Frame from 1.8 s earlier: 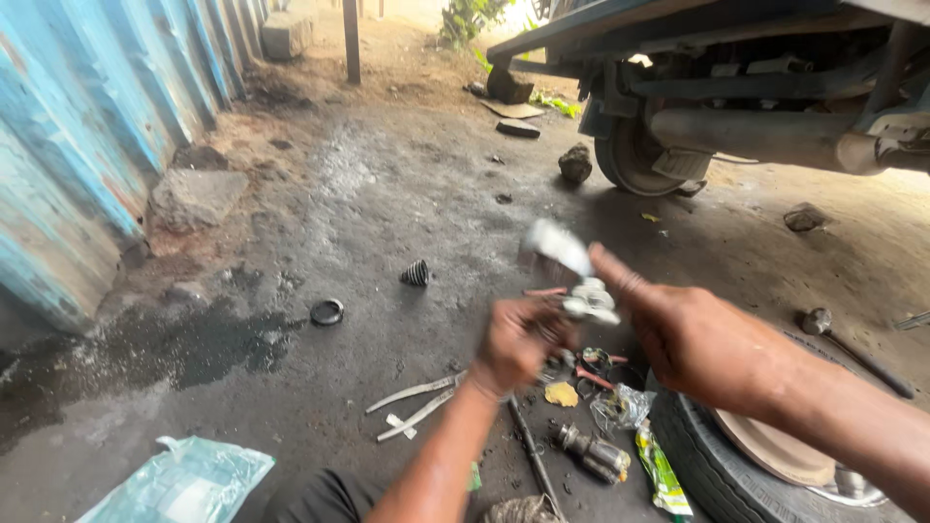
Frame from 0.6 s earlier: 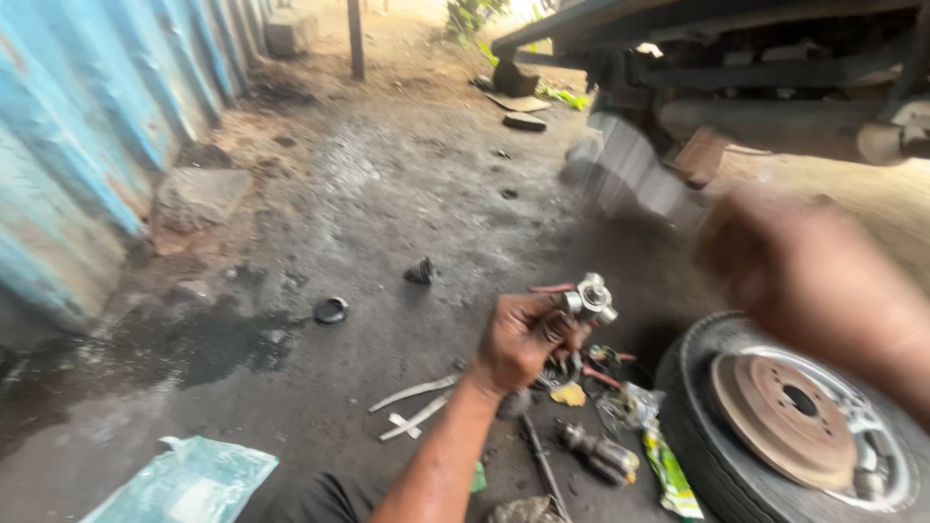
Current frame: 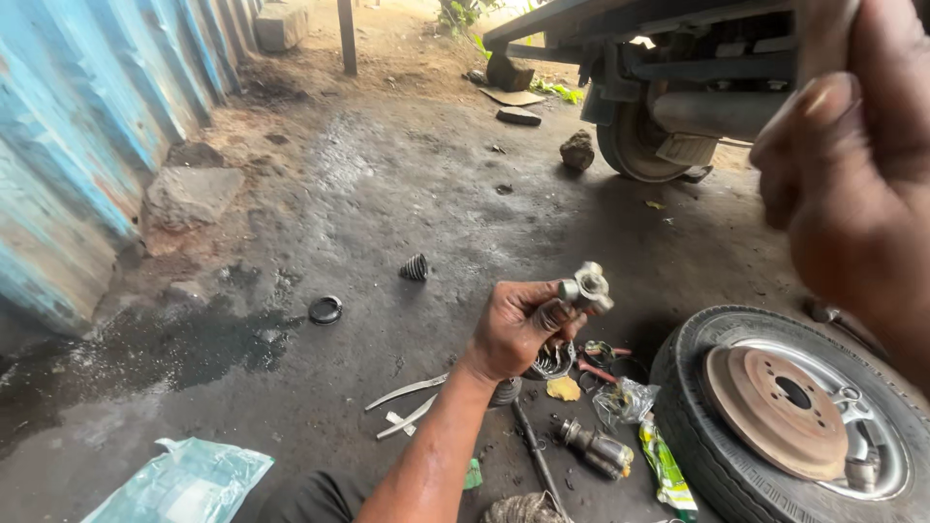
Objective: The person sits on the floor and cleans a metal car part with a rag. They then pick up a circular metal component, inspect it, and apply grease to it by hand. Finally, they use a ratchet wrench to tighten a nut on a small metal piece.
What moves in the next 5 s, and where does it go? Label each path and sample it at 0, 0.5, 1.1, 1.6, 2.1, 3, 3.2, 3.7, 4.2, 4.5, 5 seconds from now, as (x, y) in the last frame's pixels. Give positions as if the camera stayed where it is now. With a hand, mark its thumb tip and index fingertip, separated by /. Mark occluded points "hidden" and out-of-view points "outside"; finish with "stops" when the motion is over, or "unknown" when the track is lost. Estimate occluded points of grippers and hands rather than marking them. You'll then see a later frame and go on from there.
axle shaft with tripod joint: (583, 295) (595, 257) (599, 259) (603, 273) (553, 262) (589, 268) (591, 265) (598, 300) (580, 279) (588, 307) (569, 279)
steel ratchet wrench: (824, 44) (758, 178) (710, 153) (874, 83) (808, 68) (778, 101) (876, 46) (700, 160) (831, 55) (601, 271) (621, 211)
left hand: (569, 311)/(590, 303) (594, 280)/(605, 268) (608, 286)/(606, 252) (588, 290)/(601, 275) (529, 266)/(574, 273) (568, 278)/(594, 284) (569, 273)/(597, 278) (586, 313)/(603, 313) (568, 296)/(592, 292) (569, 312)/(591, 314) (556, 290)/(574, 297)
right hand: (687, 266)/(655, 189) (784, 228)/(787, 139) (733, 246)/(717, 175) (833, 176)/(796, 175) (686, 241)/(664, 214) (741, 236)/(723, 196) (768, 217)/(758, 164) (733, 213)/(726, 217) (805, 200)/(793, 171) (671, 302)/(639, 239) (669, 280)/(654, 201)

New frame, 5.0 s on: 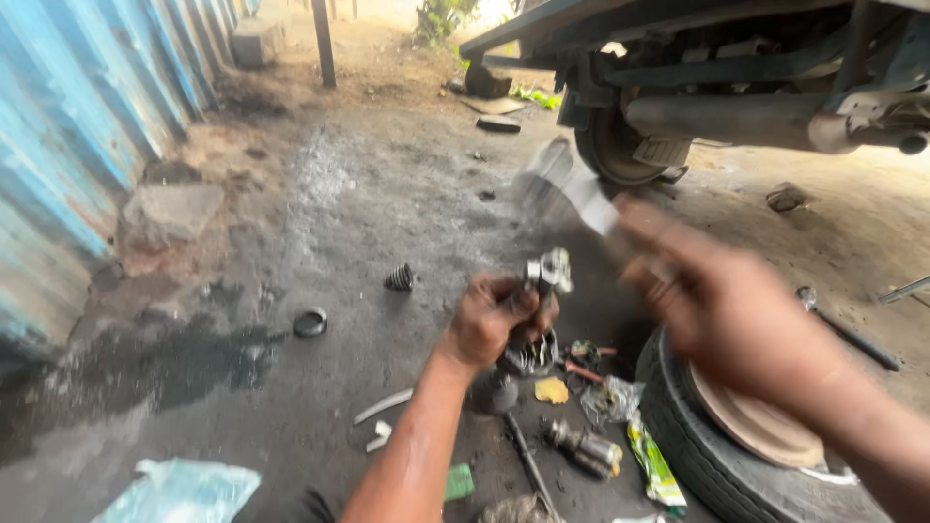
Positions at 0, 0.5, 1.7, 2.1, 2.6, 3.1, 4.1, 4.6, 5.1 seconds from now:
axle shaft with tripod joint: (546, 278) (575, 252) (577, 266) (552, 236) (538, 254) (531, 255) (545, 253) stops
steel ratchet wrench: (593, 208) (686, 162) (584, 225) (798, 124) (699, 147) (830, 28) (698, 129) (646, 170) (646, 179)
left hand: (534, 289)/(553, 296) (577, 271)/(572, 241) (591, 268)/(590, 238) (556, 259)/(564, 239) (513, 242)/(549, 275) (504, 235)/(541, 277) (519, 230)/(550, 273) (519, 228)/(554, 275) (512, 239)/(553, 266)
right hand: (642, 275)/(625, 198) (683, 259)/(683, 180) (647, 269)/(631, 242) (808, 200)/(784, 121) (700, 224)/(684, 168) (712, 189)/(707, 153) (723, 202)/(711, 158) (642, 283)/(634, 229) (672, 252)/(666, 186)

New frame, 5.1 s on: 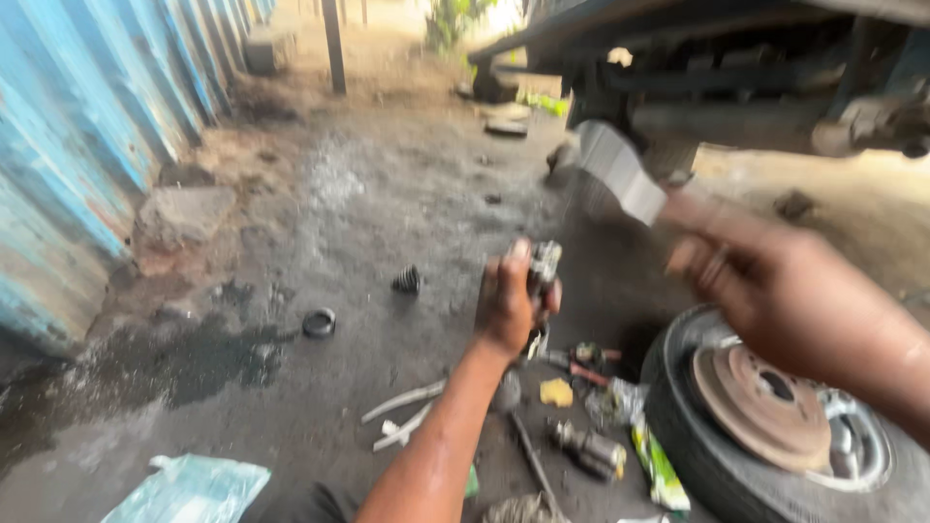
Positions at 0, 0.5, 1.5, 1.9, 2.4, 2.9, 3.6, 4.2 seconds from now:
axle shaft with tripod joint: (542, 267) (529, 276) (555, 288) (513, 405) (540, 289) (550, 298) (514, 287) (523, 299)
steel ratchet wrench: (639, 196) (603, 319) (536, 445) stops
dirty grey rag: (522, 510) (522, 510) (664, 356) (580, 335) (678, 251) (613, 323) (564, 441) (564, 441)
left hand: (514, 252)/(553, 279) (506, 247)/(542, 289) (534, 269)/(569, 297) (552, 282)/(575, 308) (505, 263)/(554, 302) (518, 272)/(557, 301) (482, 258)/(523, 316) (492, 270)/(532, 323)
right hand: (666, 265)/(659, 202) (639, 385)/(629, 335) (670, 355)/(667, 315) (567, 296)/(576, 282) (667, 243)/(682, 192) (634, 296)/(621, 271) (610, 430)/(612, 432) (602, 416)/(607, 403)

